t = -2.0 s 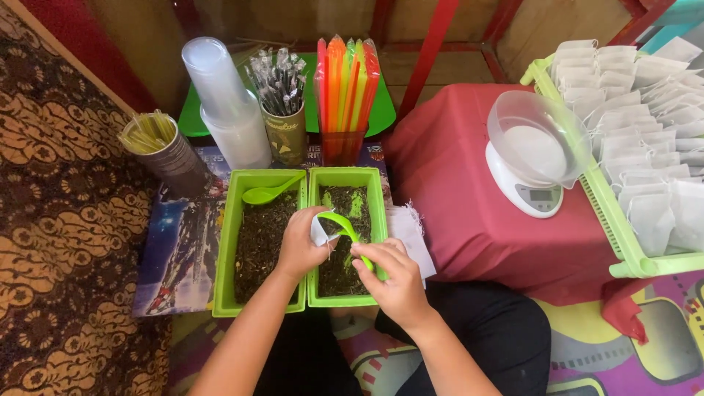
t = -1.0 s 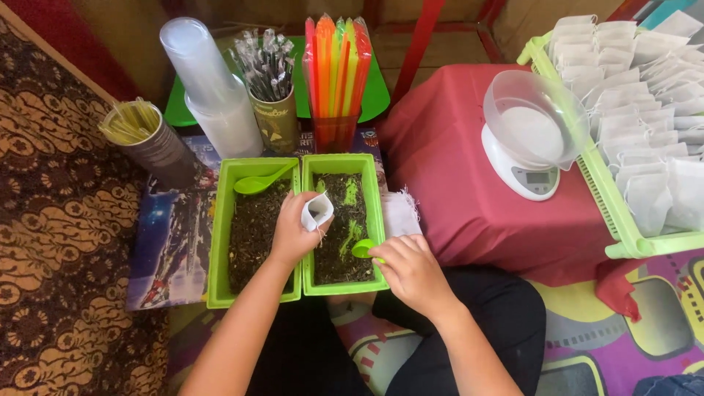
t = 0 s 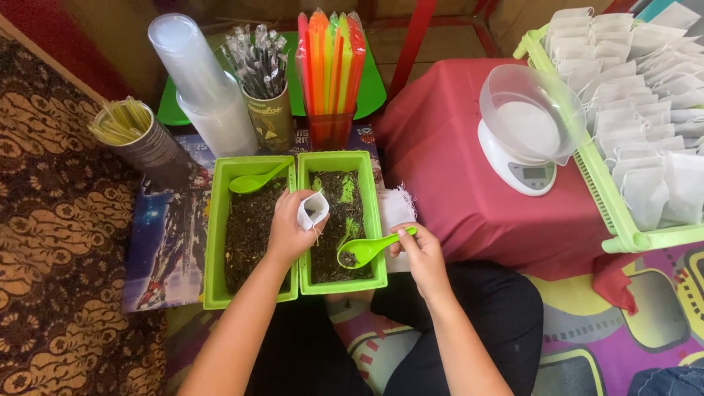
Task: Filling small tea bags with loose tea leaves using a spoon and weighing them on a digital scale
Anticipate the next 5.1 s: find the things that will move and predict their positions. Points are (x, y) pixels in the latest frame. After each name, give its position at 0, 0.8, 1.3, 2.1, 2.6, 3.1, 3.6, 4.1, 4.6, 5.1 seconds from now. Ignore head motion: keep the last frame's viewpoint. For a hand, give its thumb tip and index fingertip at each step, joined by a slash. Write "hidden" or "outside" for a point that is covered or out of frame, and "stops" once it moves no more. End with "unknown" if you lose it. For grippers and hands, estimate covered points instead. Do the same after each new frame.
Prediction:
green plastic spoon: (370, 247) (369, 219) (340, 213) (366, 235) (362, 246) (366, 236) (355, 217) (354, 212) (345, 242) (357, 238)
white drawstring tea bag: (312, 211) (316, 214) (310, 217) (307, 202) (271, 209) (282, 211) (295, 208) (305, 210) stops
left hand: (326, 217)/(316, 199) (327, 223)/(319, 200) (328, 219)/(320, 201) (323, 208)/(312, 190) (270, 205)/(277, 176) (283, 202)/(284, 176) (319, 218)/(304, 185) (327, 222)/(313, 192) stops
right hand: (402, 231)/(391, 230) (411, 219)/(400, 210) (356, 235)/(348, 218) (393, 240)/(387, 229) (383, 258)/(379, 244) (382, 254)/(380, 240) (372, 239)/(365, 227) (370, 229)/(363, 218) (361, 245)/(352, 241) (397, 232)/(382, 227)

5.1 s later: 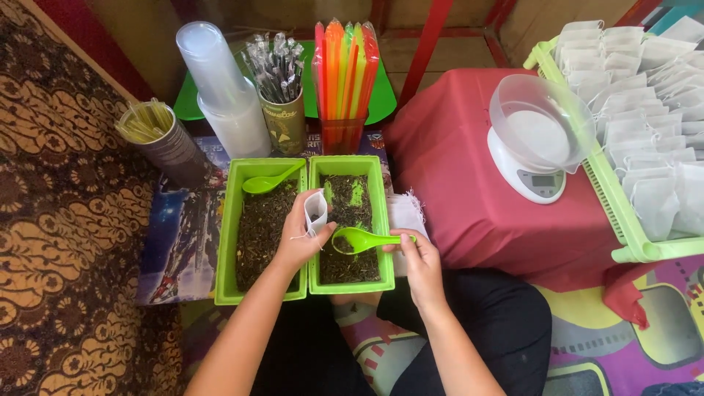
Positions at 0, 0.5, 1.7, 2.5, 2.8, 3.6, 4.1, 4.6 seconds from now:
green plastic spoon: (365, 240) (367, 238) (351, 198) (344, 201) (352, 196) (363, 251) (361, 247) (349, 255)
left hand: (335, 225)/(323, 194) (333, 223)/(323, 195) (333, 228)/(325, 203) (332, 226)/(325, 202) (334, 226)/(325, 201) (304, 207)/(317, 194) (312, 209)/(314, 191) (314, 211)/(315, 194)
right hand: (404, 235)/(390, 230) (411, 232)/(396, 225) (368, 197)/(362, 191) (355, 217)/(349, 207) (372, 219)/(363, 208) (383, 249)/(386, 245) (374, 251)/(368, 237) (370, 259)/(361, 256)

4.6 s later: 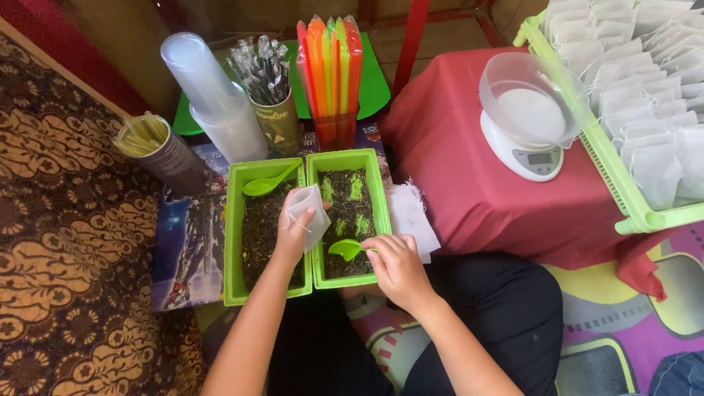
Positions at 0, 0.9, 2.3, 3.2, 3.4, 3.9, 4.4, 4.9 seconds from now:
green plastic spoon: (350, 249) (363, 240) (370, 236) (331, 188) (331, 190) (362, 243) (350, 243) (350, 243)
white drawstring tea bag: (309, 216) (309, 214) (311, 212) (317, 216) (315, 220) (310, 214) (311, 217) (324, 196)
left hand: (312, 207)/(312, 191) (314, 208)/(313, 191) (323, 213)/(316, 193) (334, 223)/(328, 201) (326, 216)/(323, 196) (290, 200)/(309, 191) (306, 198)/(323, 189) (327, 206)/(325, 201)
right hand: (370, 251)/(361, 249) (384, 238)/(373, 234) (401, 229)/(390, 223) (357, 192)/(343, 185) (364, 204)/(347, 197) (381, 237)/(381, 233) (327, 223)/(331, 207) (345, 200)/(344, 202)

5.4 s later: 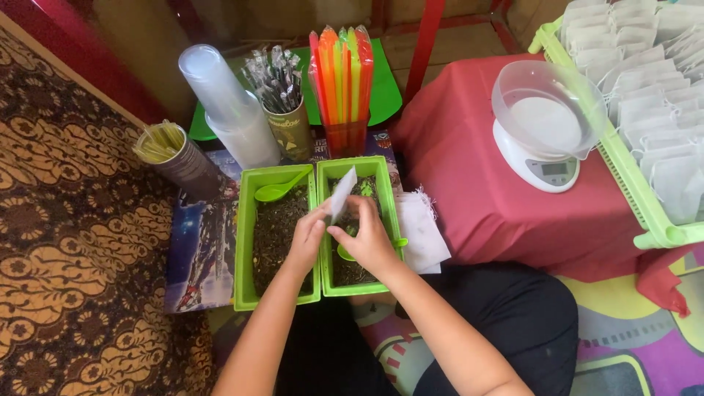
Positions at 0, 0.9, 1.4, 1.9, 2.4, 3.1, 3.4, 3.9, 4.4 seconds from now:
white drawstring tea bag: (342, 195) (334, 204) (343, 203) (339, 200) (339, 206) (366, 204) (499, 116) (554, 95) (544, 102)
left hand: (322, 215)/(340, 207) (342, 222)/(329, 199) (340, 219)/(331, 200) (340, 223)/(321, 194) (351, 229)/(325, 193) (348, 224)/(343, 231) (350, 227)/(347, 226) stops
right hand: (328, 229)/(345, 200) (340, 226)/(343, 204) (342, 218)/(349, 202) (343, 216)/(350, 201) (353, 218)/(357, 214) (387, 211)/(390, 209) (526, 111)/(525, 102) (577, 102)/(595, 56) (634, 76)/(660, 25)

